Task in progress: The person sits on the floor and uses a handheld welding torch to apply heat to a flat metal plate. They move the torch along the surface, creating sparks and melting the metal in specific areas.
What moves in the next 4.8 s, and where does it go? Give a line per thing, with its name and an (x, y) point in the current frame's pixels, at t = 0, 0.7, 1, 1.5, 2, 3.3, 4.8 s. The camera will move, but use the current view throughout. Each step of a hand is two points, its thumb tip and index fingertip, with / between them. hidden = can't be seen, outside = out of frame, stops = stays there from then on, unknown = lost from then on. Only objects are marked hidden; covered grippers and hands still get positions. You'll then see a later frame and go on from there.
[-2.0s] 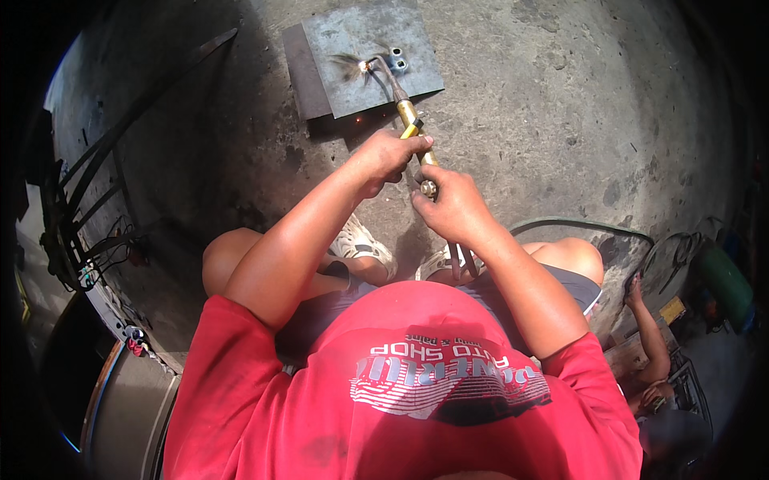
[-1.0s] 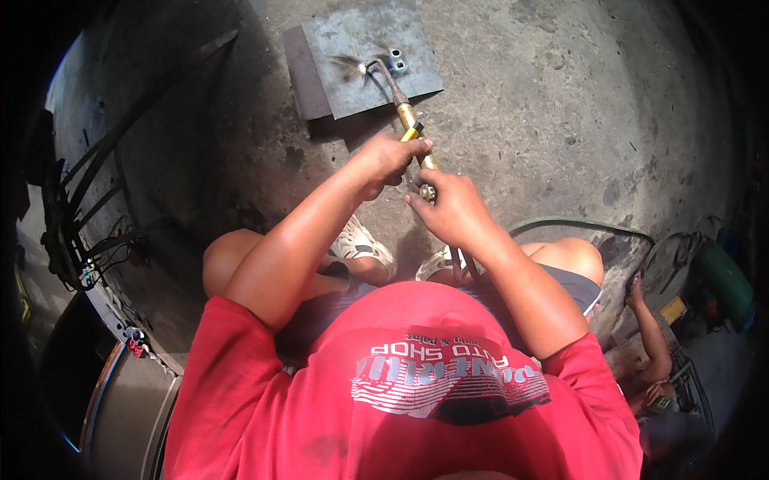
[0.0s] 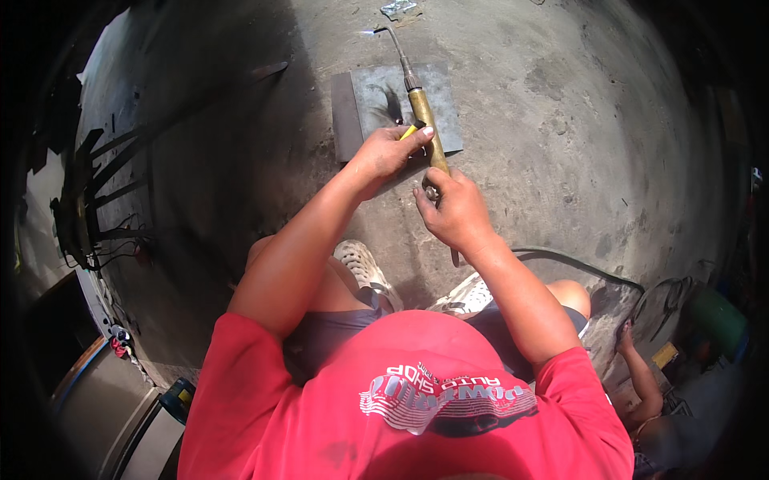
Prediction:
brass gas welding torch: (423, 114) (531, 121) (521, 125) (431, 130) (436, 140) (407, 131) (416, 137)
yellow lighter: (410, 131) (367, 157) (389, 162) (426, 151) (438, 170) (403, 153) (405, 158)
left hand: (432, 130)/(427, 146) (375, 167)/(366, 168) (394, 175)/(378, 179) (450, 159)/(437, 173) (454, 177)/(446, 185) (419, 153)/(419, 161) (418, 161)/(420, 167)
right hand: (424, 192)/(432, 183) (498, 180)/(504, 181) (487, 186)/(495, 186) (430, 212)/(438, 202) (433, 215)/(439, 201) (411, 194)/(413, 179) (413, 193)/(417, 177)

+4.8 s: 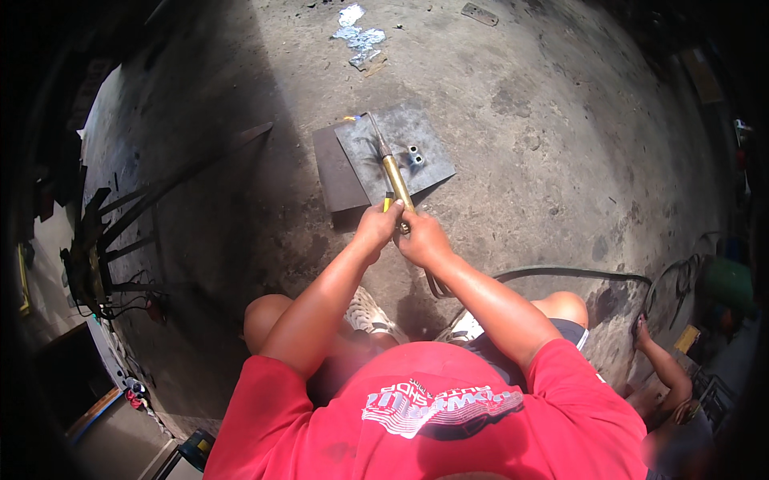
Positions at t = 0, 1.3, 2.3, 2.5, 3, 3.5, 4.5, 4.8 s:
brass gas welding torch: (395, 180) (432, 190) (472, 211) (420, 192) (383, 181) stops
yellow lighter: (388, 202) (453, 228) (461, 231) (410, 193) (375, 190) stops
left hand: (400, 203)/(403, 208) (459, 234)/(458, 210) (463, 238)/(460, 218) (419, 196)/(414, 190) (388, 190)/(392, 191) stops
right hand: (399, 233)/(402, 217) (441, 253)/(442, 243) (470, 272)/(472, 262) (431, 259)/(434, 244) (395, 233)/(395, 219) stops

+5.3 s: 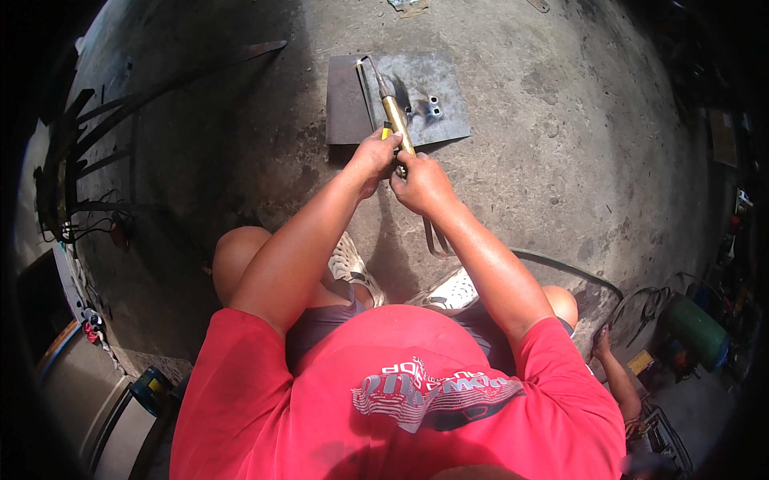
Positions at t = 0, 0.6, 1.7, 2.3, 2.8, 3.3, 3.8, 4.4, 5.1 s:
brass gas welding torch: (396, 119) (397, 119) (397, 120) (398, 120) (398, 121) (398, 121) (411, 121) (416, 166) (412, 161)
yellow lighter: (387, 131) (386, 131) (386, 131) (387, 130) (387, 131) (386, 132) (399, 131) (409, 172) (405, 169)
left hand: (401, 133)/(403, 134) (402, 133)/(404, 136) (400, 134)/(404, 136) (402, 133)/(404, 135) (402, 134)/(404, 136) (401, 135)/(403, 136) (414, 133)/(417, 137) (422, 177)/(421, 183) (417, 172)/(417, 181)

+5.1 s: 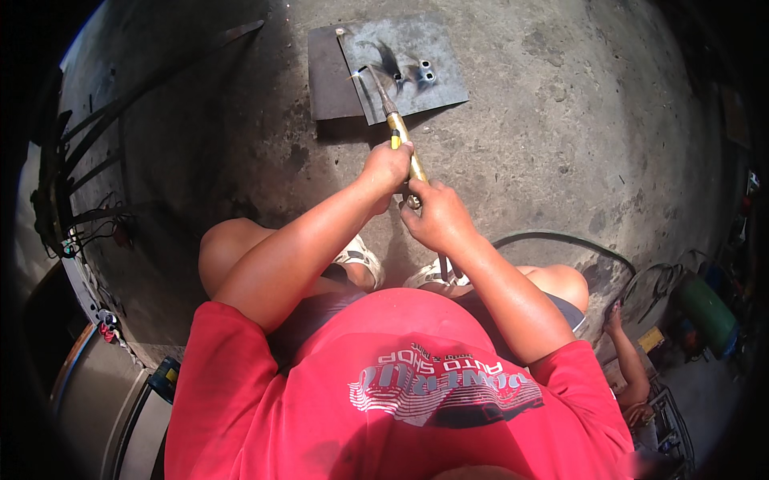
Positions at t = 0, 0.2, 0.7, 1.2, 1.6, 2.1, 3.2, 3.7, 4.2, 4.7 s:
brass gas welding torch: (401, 132) (400, 132) (401, 133) (400, 132) (400, 132) (401, 134) (431, 117) (406, 134) (399, 131) (399, 131)
yellow lighter: (395, 140) (394, 141) (395, 141) (394, 141) (394, 140) (393, 142) (376, 86) (411, 150) (406, 144) (406, 144)
left hand: (408, 144)/(410, 152) (408, 143)/(410, 152) (408, 145)/(408, 154) (408, 145)/(409, 154) (407, 144)/(408, 154) (408, 143)/(410, 154) (375, 64)/(390, 95) (430, 156)/(418, 167) (423, 153)/(409, 170) (422, 152)/(412, 168)
right hand: (409, 207)/(410, 191) (409, 208)/(410, 192) (408, 209)/(410, 193) (408, 209)/(409, 193) (407, 208)/(408, 191) (405, 207)/(408, 191) (422, 213)/(433, 204) (408, 213)/(417, 200) (406, 209)/(411, 197) (406, 208)/(410, 197)

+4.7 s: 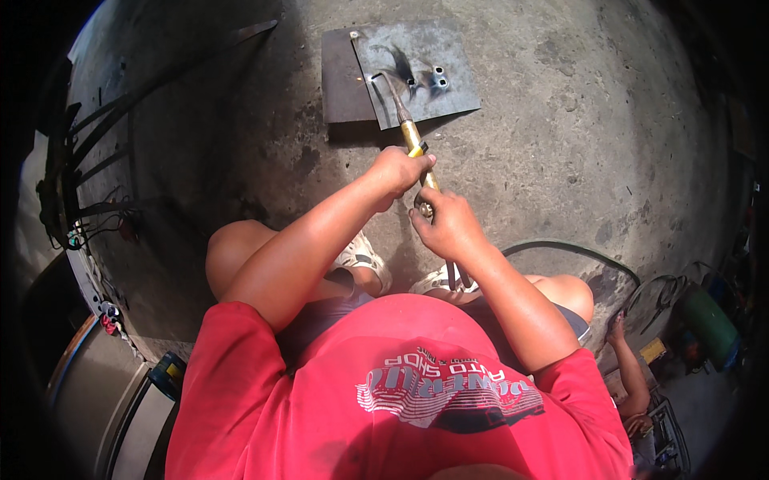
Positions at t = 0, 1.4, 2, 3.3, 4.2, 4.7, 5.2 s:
brass gas welding torch: (412, 137) (412, 137) (411, 137) (416, 134) (424, 181) stops
yellow lighter: (418, 150) (416, 151) (416, 149) (419, 146) (437, 194) stops
left hand: (434, 159)/(424, 174) (434, 159)/(423, 175) (432, 159)/(418, 177) (436, 155)/(423, 172) (447, 210)/(432, 224) stops
right hand: (416, 214)/(421, 204) (417, 216)/(421, 203) (417, 216)/(420, 202) (415, 212)/(422, 200) (436, 267)/(439, 252) stops

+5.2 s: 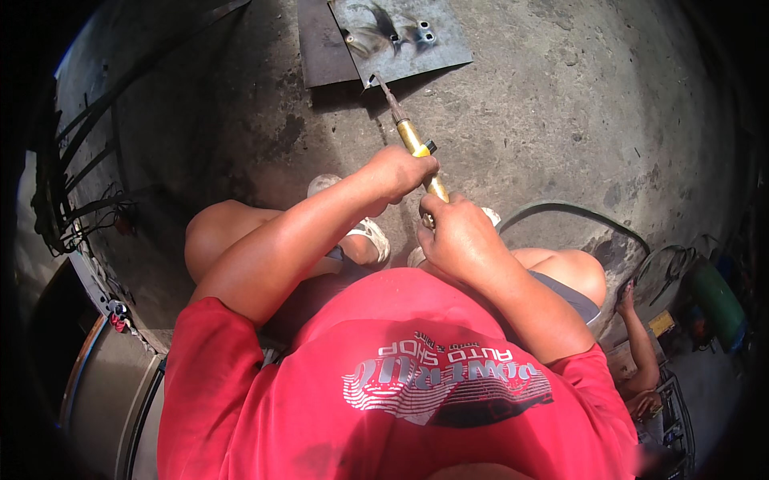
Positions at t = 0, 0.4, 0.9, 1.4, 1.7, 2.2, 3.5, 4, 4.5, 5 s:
brass gas welding torch: (410, 137) (410, 137) (409, 137) (410, 137) (409, 136) (408, 136) (413, 133) (452, 125) stops
yellow lighter: (424, 150) (423, 149) (423, 149) (422, 149) (422, 149) (421, 149) (420, 148) (441, 149) stops
right hand: (426, 227)/(430, 214) (425, 226)/(428, 213) (424, 227)/(428, 211) (424, 226)/(427, 212) (424, 227)/(426, 212) (424, 230)/(427, 211) (424, 221)/(427, 204) (435, 204)/(447, 184) (438, 208)/(451, 186) (440, 207)/(452, 189)

